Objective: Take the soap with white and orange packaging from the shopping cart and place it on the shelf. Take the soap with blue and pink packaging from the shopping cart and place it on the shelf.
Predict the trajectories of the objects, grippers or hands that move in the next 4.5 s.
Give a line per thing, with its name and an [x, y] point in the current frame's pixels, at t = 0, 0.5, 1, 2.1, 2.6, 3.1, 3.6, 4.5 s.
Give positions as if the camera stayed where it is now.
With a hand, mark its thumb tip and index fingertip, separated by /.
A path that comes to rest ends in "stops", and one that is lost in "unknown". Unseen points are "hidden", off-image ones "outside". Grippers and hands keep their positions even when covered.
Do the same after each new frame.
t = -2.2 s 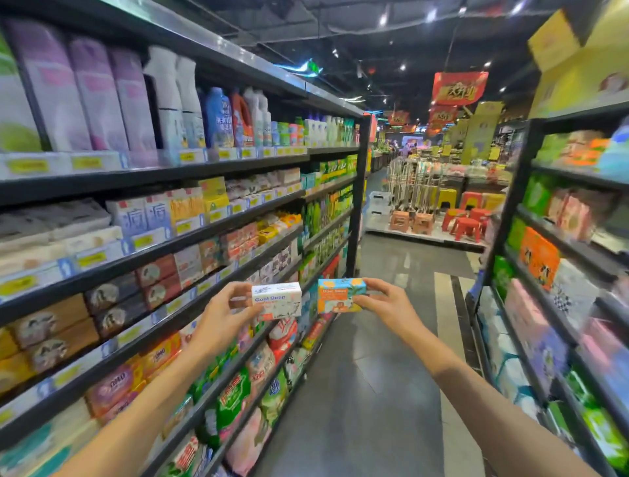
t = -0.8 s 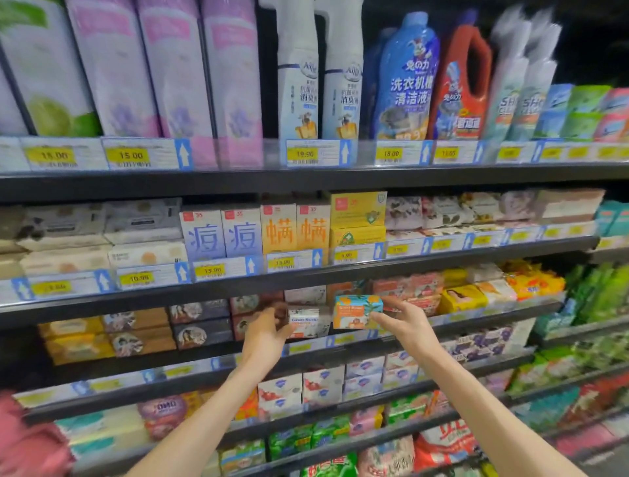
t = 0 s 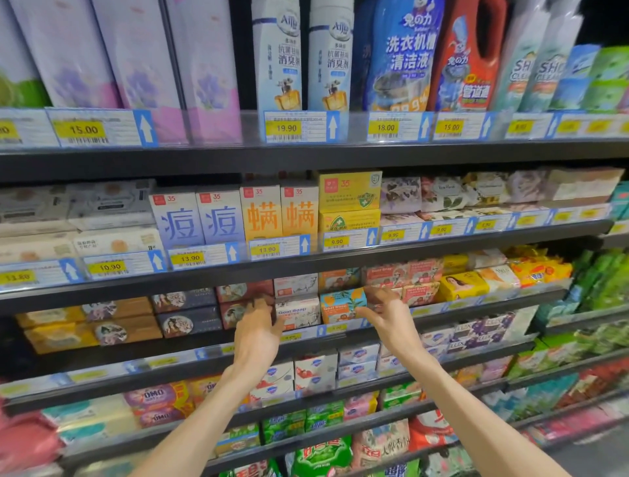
left hand: [281, 314]/[269, 309] [283, 313]/[270, 308] [285, 313]/[271, 308] outside unknown
right hand: [356, 307]/[362, 293] [358, 307]/[367, 301] [344, 324]/[339, 316] [165, 449]/[155, 423] unknown

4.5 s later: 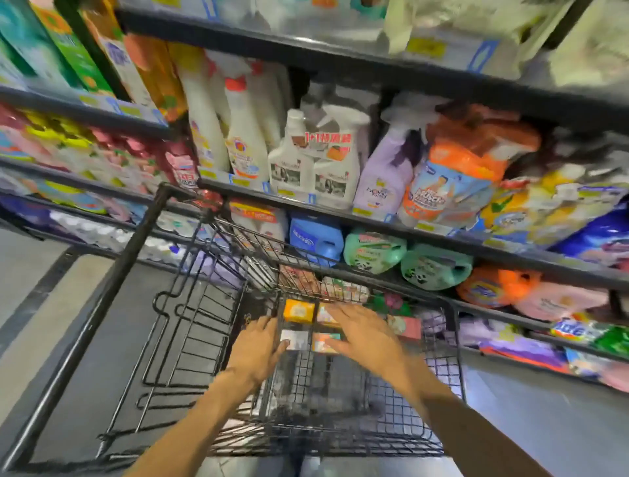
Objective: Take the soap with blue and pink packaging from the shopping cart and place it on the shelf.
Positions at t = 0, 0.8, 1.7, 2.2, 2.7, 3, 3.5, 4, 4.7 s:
white Goat Soap box: [294, 340] [294, 340] [291, 348] [293, 346] [357, 308] [527, 323] outside hidden outside
orange and teal soap box: [326, 342] [326, 342] [324, 340] [329, 343] [424, 336] [617, 376] outside hidden hidden
left hand: [287, 338]/[275, 319] [296, 343]/[279, 328] [287, 355]/[278, 338] [288, 354]/[285, 339] [339, 324]/[333, 303] [507, 336]/[500, 292] outside unknown
right hand: [327, 337]/[328, 301] [319, 347]/[324, 328] [321, 345]/[334, 332] [334, 349]/[340, 337] [434, 357]/[446, 341] [625, 420]/outside outside unknown

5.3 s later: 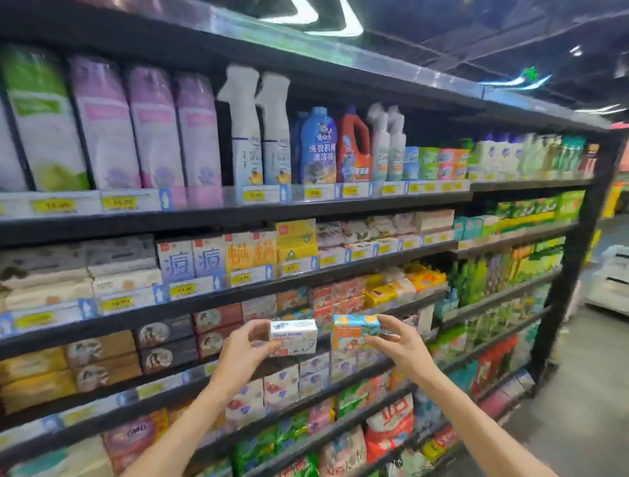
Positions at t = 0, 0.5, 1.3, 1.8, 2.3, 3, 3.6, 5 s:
white Goat Soap box: [293, 337] [262, 327] [264, 315] [264, 314] [265, 315] [262, 316] [262, 316] hidden
orange and teal soap box: [355, 332] [310, 318] [302, 312] [300, 307] [299, 306] [297, 305] [297, 305] hidden
left hand: [280, 345]/[276, 328] [250, 334]/[240, 320] [254, 316]/[245, 328] [254, 315]/[246, 325] [254, 317]/[246, 326] [255, 318]/[243, 322] outside unknown
right hand: [367, 339]/[369, 319] [324, 323]/[324, 307] [310, 311]/[315, 301] [311, 305]/[321, 297] [304, 310]/[311, 300] [293, 332]/[286, 323] [205, 441]/[189, 434] unknown

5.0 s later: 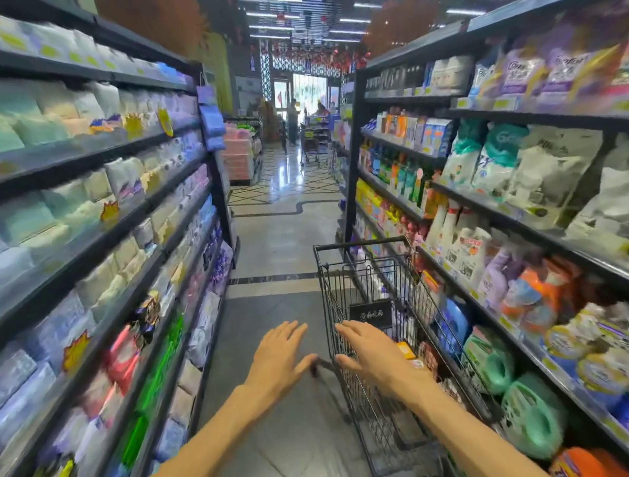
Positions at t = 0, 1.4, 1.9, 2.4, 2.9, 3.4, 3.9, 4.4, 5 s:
dark blue soap box: hidden [437, 399] [437, 399] [437, 399] [429, 394] [414, 375] [413, 377] [420, 364] [497, 334]
pink soap box: [456, 424] [456, 424] [456, 424] [456, 424] [456, 424] [454, 420] [451, 420] [447, 383] [515, 385]
left hand: [318, 351]/[304, 325] [436, 311]/[444, 310] [429, 366]/[436, 363] [424, 387]/[437, 383] [422, 386]/[432, 383] [407, 369]/[416, 366] [405, 371]/[413, 368] [410, 355]/[418, 353] [479, 320]/[497, 316]
right hand: [336, 353]/[337, 318] [450, 317]/[471, 315] [440, 373]/[456, 375] [427, 396]/[442, 402] [442, 399]/[458, 404] [455, 421]/[470, 430] [444, 420]/[466, 427] [444, 382]/[453, 386] [500, 396]/[530, 401]

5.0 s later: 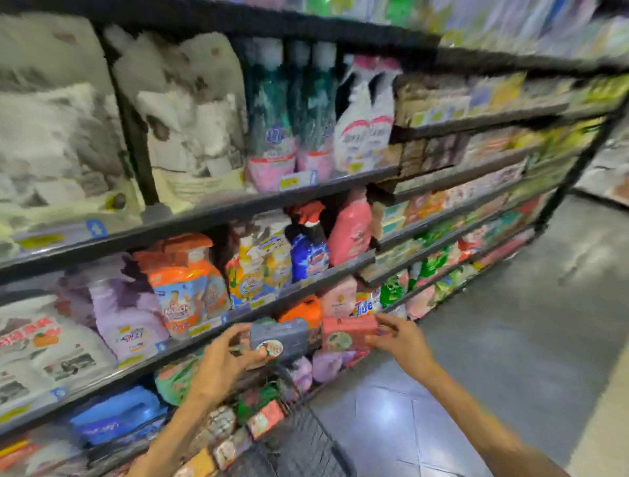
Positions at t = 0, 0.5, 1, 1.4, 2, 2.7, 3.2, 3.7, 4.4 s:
dark blue soap box: [279, 339] [453, 266] [563, 218] [533, 178] [450, 156] [431, 165] stops
pink soap box: [349, 333] [527, 278] outside [591, 190] [484, 151] [455, 155] [452, 157] stops
left hand: [266, 356]/[257, 332] [440, 278]/[437, 255] [562, 223]/[556, 204] [531, 181]/[527, 167] [453, 155]/[437, 147] [430, 165]/[420, 162] stops
right hand: [370, 348]/[368, 323] [557, 295]/[563, 273] outside [613, 195]/[617, 182] [499, 152]/[498, 142] [467, 155]/[465, 148] [465, 152]/[461, 147] [458, 161]/[462, 153] [454, 169]/[447, 166]

